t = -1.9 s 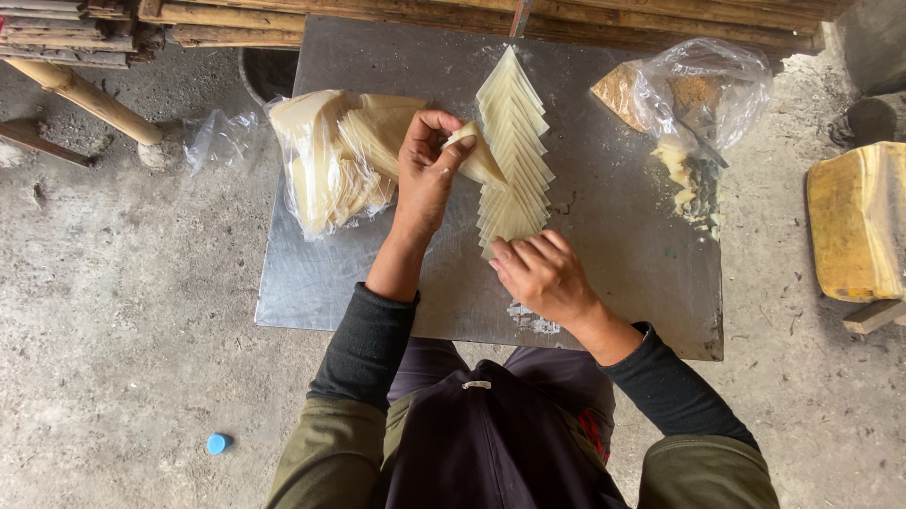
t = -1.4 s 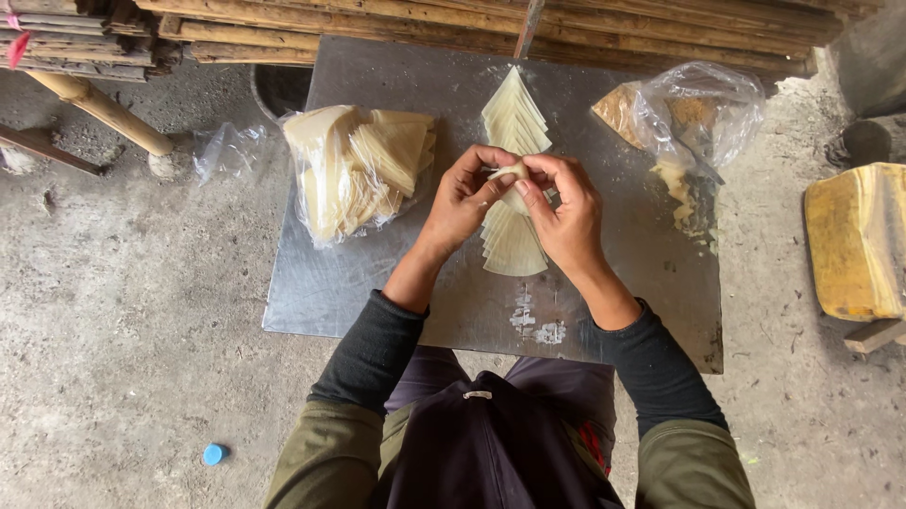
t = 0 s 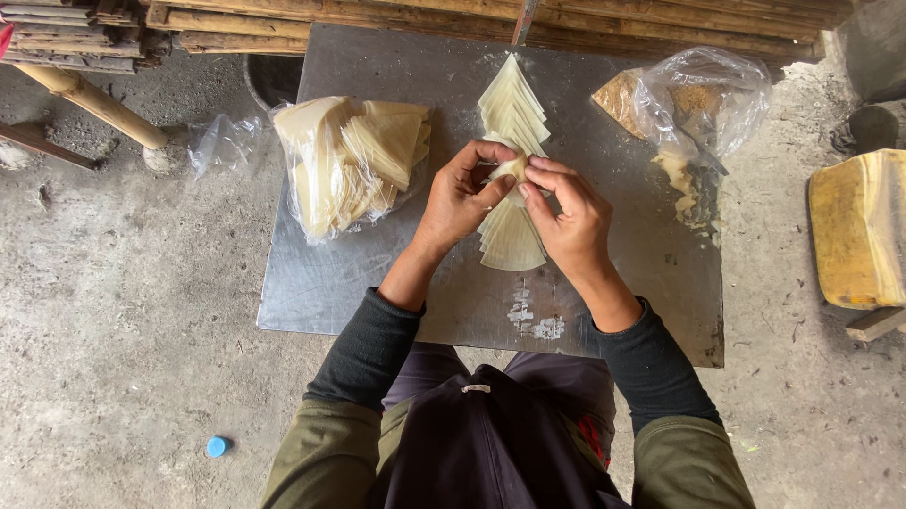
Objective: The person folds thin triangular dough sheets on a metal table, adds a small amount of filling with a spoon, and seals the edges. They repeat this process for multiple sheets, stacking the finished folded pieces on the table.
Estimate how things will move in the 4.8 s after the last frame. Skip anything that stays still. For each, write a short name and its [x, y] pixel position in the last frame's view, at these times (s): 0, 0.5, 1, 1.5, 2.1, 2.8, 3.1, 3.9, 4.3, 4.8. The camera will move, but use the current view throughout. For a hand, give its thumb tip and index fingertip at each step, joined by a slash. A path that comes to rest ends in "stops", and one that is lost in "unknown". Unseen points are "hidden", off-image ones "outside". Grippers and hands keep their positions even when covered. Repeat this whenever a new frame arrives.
bunch of thin dough sheets: [511, 180] [511, 182] [509, 182] [511, 183] [515, 184] [514, 186] [516, 187] [513, 185] [513, 173] [464, 146]
triangular dough sheet: hidden hidden hidden hidden hidden hidden hidden [530, 188] [561, 156] [532, 209]
left hand: [511, 179]/[511, 156] [512, 182]/[506, 162] [515, 182]/[507, 163] [515, 185]/[509, 165] [521, 193]/[508, 169] [523, 191]/[512, 166] [520, 186]/[514, 163] [519, 185]/[508, 166] [498, 170]/[480, 150] [441, 133]/[417, 118]
right hand: [526, 186]/[531, 172] [532, 182]/[534, 177] [531, 182]/[532, 175] [530, 188]/[535, 181] [537, 189]/[539, 184] [541, 190]/[541, 185] [542, 185]/[542, 183] [539, 178]/[537, 179] [580, 155]/[575, 156] [543, 213]/[537, 205]

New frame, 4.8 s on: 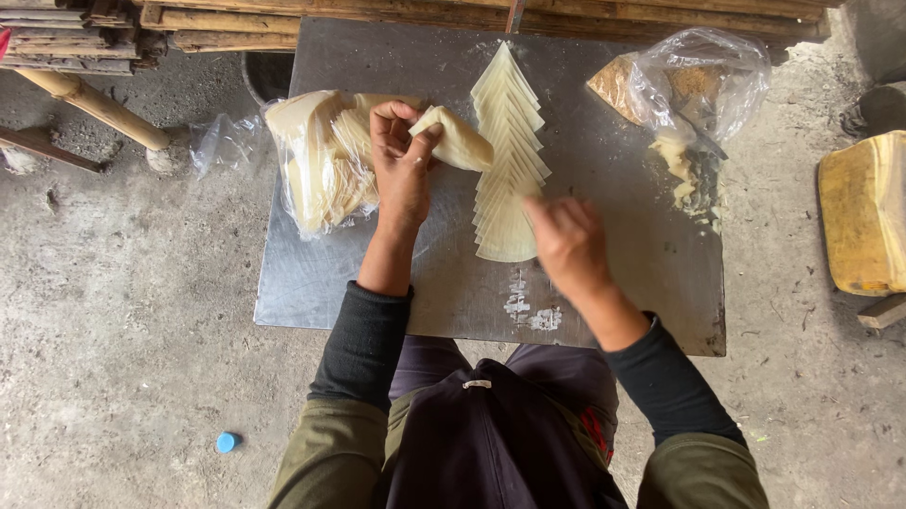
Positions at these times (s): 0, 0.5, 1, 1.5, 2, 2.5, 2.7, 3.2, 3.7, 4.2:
bunch of thin dough sheets: [457, 139] [458, 141] [461, 142] [471, 148] [504, 172] [502, 182] [502, 184] [485, 176] [513, 205] [512, 204]
triangular dough sheet: [527, 201] [505, 236] [506, 241] [503, 251] stops
triangular dough sheet: hidden hidden hidden hidden hidden hidden [530, 181] [552, 178] [527, 192] [522, 192]
left hand: [434, 126]/[409, 111] [435, 129]/[412, 114] [439, 129]/[420, 115] [449, 135]/[431, 120] [499, 161]/[491, 136] [509, 173]/[500, 142] [506, 173]/[497, 147] [482, 158]/[477, 143] [512, 183]/[513, 174] [512, 195]/[513, 184]
right hand: [540, 205]/[533, 197] [499, 253]/[497, 238] [497, 258]/[494, 247] [492, 264]/[495, 244] [509, 185]/[523, 154] [518, 186]/[523, 168] [537, 174]/[536, 167] [569, 168]/[568, 162] [540, 185]/[531, 171] [530, 194]/[532, 186]

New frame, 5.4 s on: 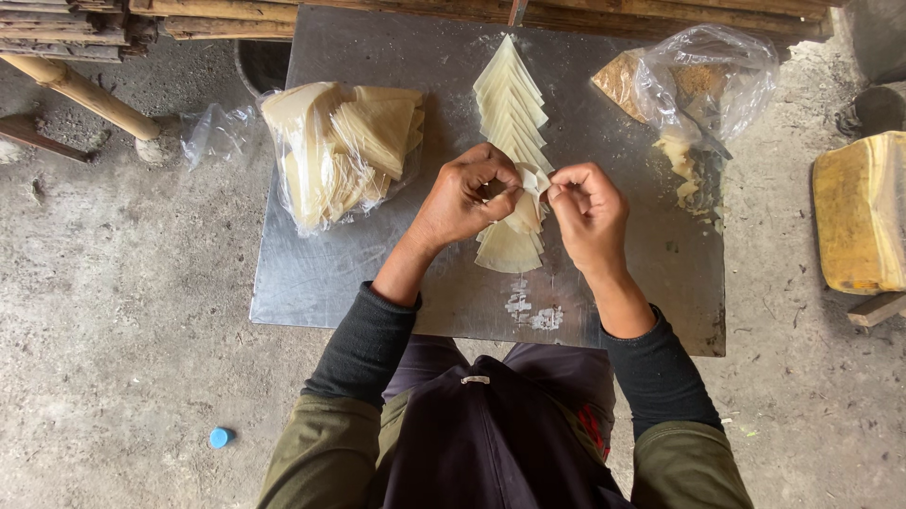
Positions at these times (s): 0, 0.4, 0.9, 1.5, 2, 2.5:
bunch of thin dough sheets: [521, 206] [518, 204] [519, 203] [502, 175] [481, 165] [482, 167]
triangular dough sheet: [537, 185] [532, 189] [549, 169] [614, 164] [517, 231] [510, 246]
left hand: [515, 192]/[518, 185] [506, 190]/[512, 181] [514, 191]/[518, 184] [484, 163]/[482, 164] [456, 152]/[456, 147] [460, 155]/[458, 150]
right hand: [554, 186]/[554, 185] [564, 181]/[550, 175] [559, 177]/[556, 177] [637, 163]/[635, 158] [525, 238]/[529, 225] [505, 267]/[506, 250]

